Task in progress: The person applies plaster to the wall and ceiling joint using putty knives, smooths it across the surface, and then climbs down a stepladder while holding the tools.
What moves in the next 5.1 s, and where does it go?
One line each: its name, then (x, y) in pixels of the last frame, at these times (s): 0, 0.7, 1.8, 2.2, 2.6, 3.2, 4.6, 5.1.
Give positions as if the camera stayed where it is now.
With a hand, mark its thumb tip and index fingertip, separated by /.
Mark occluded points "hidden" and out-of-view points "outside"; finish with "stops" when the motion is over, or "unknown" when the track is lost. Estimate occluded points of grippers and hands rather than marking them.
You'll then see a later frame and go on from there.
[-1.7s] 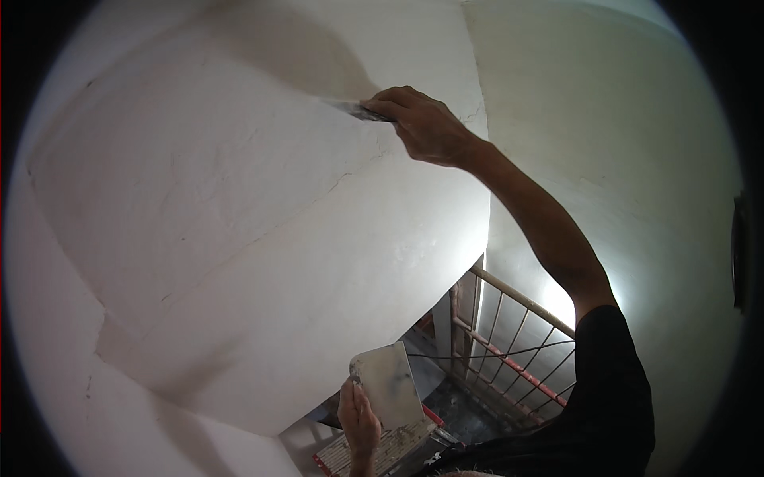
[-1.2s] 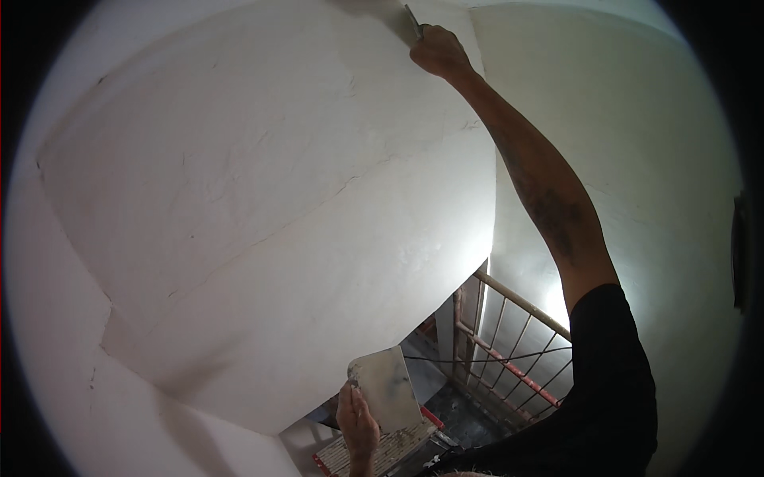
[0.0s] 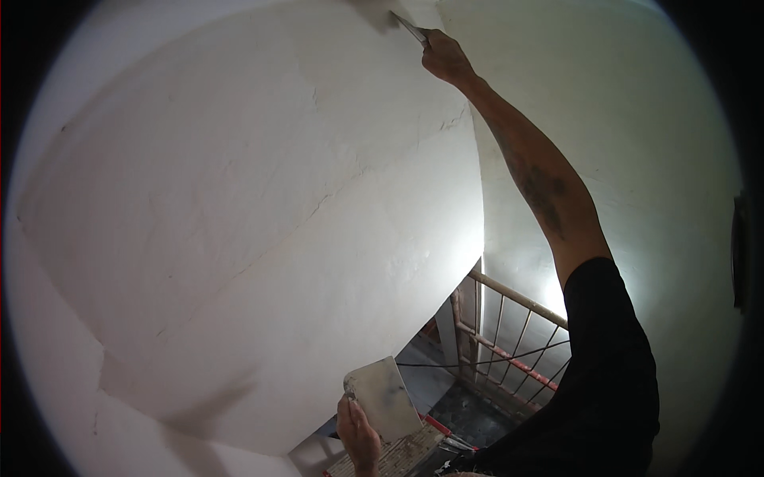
dark-gripped metal putty knife: (409, 29) (395, 152) (428, 391) (479, 349) (498, 332) (478, 331) (460, 76) (454, 71)
pale plaster-coated putty knife: (383, 399) (385, 398) (410, 325) (404, 348) (407, 271) (453, 300) (415, 404) (419, 404)
left hand: (353, 404)/(360, 400) (355, 399)/(364, 398) (390, 343)/(408, 334) (387, 343)/(400, 331) (379, 294)/(366, 270) (433, 333)/(433, 309) (394, 404)/(396, 399) (396, 405)/(403, 406)
right hand: (428, 43)/(417, 30) (424, 166)/(402, 141) (452, 392)/(412, 393) (512, 357)/(481, 343) (503, 350)/(495, 346) (481, 339)/(472, 338) (462, 75)/(467, 75) (458, 87)/(459, 77)

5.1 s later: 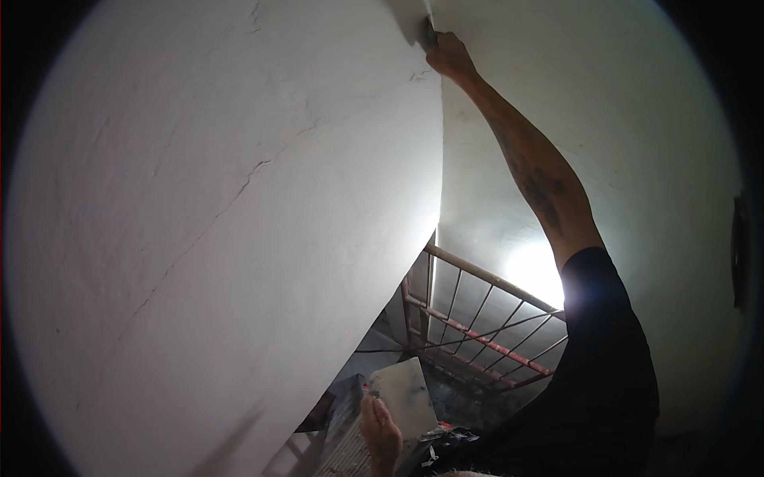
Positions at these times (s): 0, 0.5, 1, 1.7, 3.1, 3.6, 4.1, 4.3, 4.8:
dark-gripped metal putty knife: (430, 35) (413, 60) (428, 71) (416, 45) (386, 67) (440, 42) (417, 38) (397, 64) (433, 23)
right hand: (432, 51)/(432, 41) (427, 88)/(419, 55) (435, 94)/(433, 79) (425, 63)/(420, 43) (410, 100)/(402, 66) (441, 61)/(438, 55) (425, 57)/(420, 45) (420, 88)/(410, 62) (443, 37)/(440, 30)

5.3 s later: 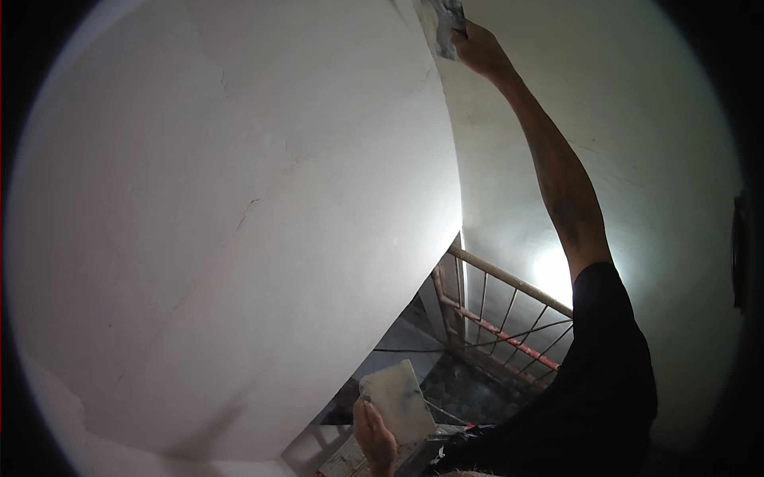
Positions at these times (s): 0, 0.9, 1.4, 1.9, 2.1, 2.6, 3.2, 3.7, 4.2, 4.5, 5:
dark-gripped metal putty knife: (444, 24) (411, 85) (436, 55) (396, 106) (435, 98) (415, 69) (422, 28) (391, 101) (448, 74) (416, 85) (391, 61)
right hand: (447, 31)/(449, 28) (426, 115)/(425, 87) (441, 70)/(444, 67) (412, 138)/(407, 104) (435, 116)/(430, 93) (425, 88)/(427, 76) (431, 48)/(431, 43) (419, 122)/(405, 92) (452, 92)/(450, 81) (427, 102)/(431, 96) (412, 73)/(415, 73)

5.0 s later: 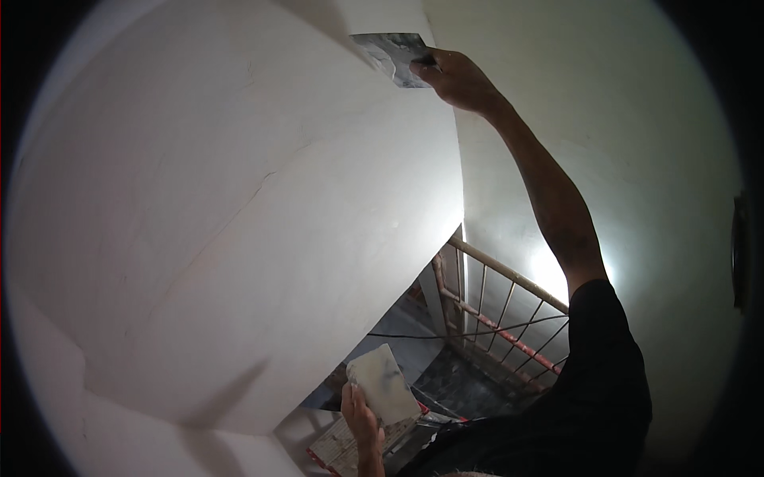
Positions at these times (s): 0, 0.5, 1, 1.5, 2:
dark-gripped metal putty knife: (395, 57) (447, 108) (486, 349) (489, 367) (519, 374)
pale plaster-coated putty knife: (382, 384) (381, 381) (363, 412) (357, 408) (339, 417)
left hand: (355, 387)/(366, 385) (358, 381)/(366, 381) (341, 409)/(349, 411) (339, 402)/(338, 406) (327, 409)/(317, 411)
right hand: (414, 69)/(418, 69) (464, 127)/(463, 129) (495, 349)/(486, 345) (498, 364)/(490, 363) (525, 374)/(520, 370)

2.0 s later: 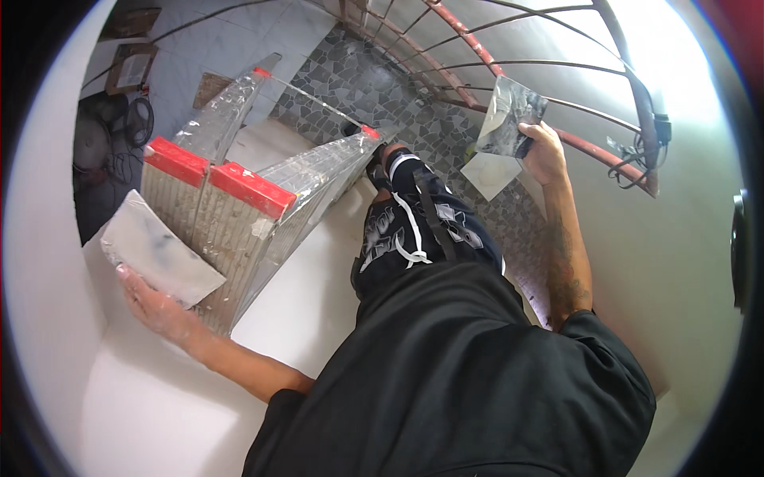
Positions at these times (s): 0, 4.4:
dark-gripped metal putty knife: (511, 118) (303, 173)
pale plaster-coated putty knife: (159, 250) (204, 387)
left hand: (126, 269)/(125, 259) (167, 391)/(149, 352)
right hand: (524, 125)/(514, 112) (316, 156)/(304, 160)

